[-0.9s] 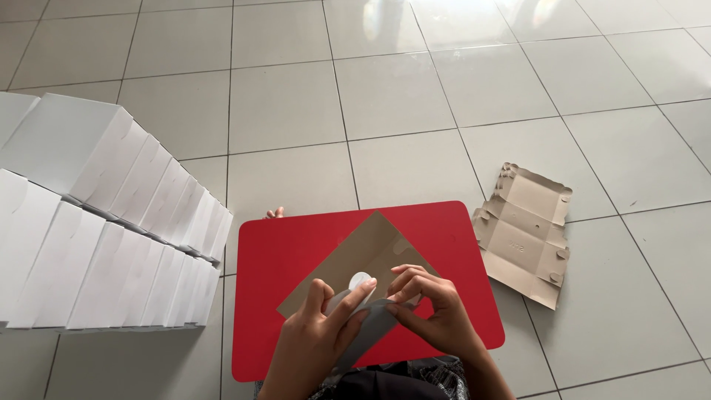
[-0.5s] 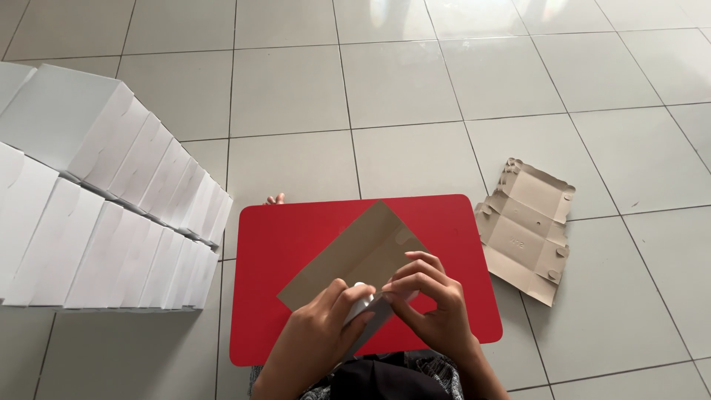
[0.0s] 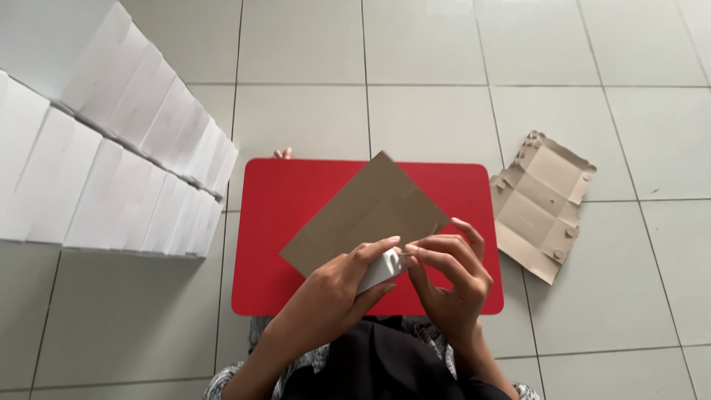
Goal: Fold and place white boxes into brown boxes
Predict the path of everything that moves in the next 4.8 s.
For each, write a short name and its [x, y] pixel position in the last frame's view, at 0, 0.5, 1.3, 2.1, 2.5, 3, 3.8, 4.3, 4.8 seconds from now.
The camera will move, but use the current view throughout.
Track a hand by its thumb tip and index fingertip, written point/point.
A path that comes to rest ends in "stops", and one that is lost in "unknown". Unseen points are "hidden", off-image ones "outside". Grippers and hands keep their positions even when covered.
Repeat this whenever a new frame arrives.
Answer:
white folding cardboard box with brown inside: [364, 224] [371, 221] [382, 230] [385, 203] [386, 202] [379, 198] [352, 220] [349, 224] [346, 227]
left hand: [392, 288]/[394, 242] [393, 289]/[404, 248] [399, 293]/[424, 267] [343, 329]/[351, 253] [399, 280]/[400, 242] [378, 259]/[393, 243] [383, 264]/[380, 255] [377, 263]/[376, 256] [378, 270]/[376, 266]
right hand: [407, 252]/[409, 256] [410, 253]/[406, 256] [412, 266]/[419, 278] [358, 300]/[359, 287] [469, 220]/[500, 204] [481, 185]/[482, 171] [389, 282]/[396, 261] [404, 279]/[409, 281] [395, 276]/[397, 280]

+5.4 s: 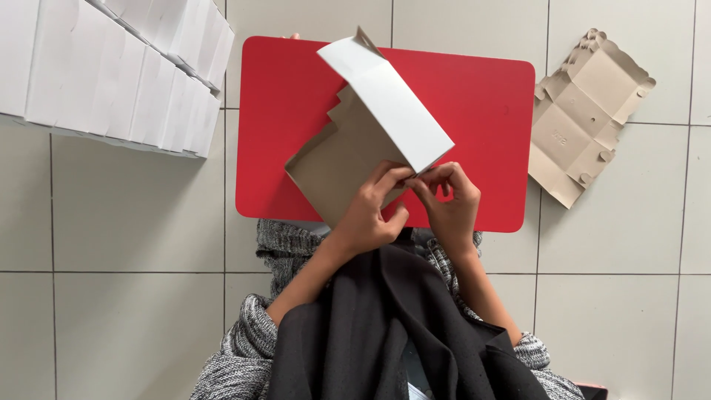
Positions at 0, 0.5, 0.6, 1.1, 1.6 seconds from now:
white folding cardboard box with brown inside: [367, 128] [369, 122] [368, 122] [341, 129] [345, 129]
left hand: [403, 201]/[419, 173] [391, 178]/[395, 173] [392, 177]/[396, 172] [395, 175]/[394, 169] [393, 180]/[392, 177]
right hand: [406, 179]/[425, 182] [411, 178]/[420, 180] [411, 180]/[415, 182] [407, 184]/[408, 184] [402, 186]/[403, 188]

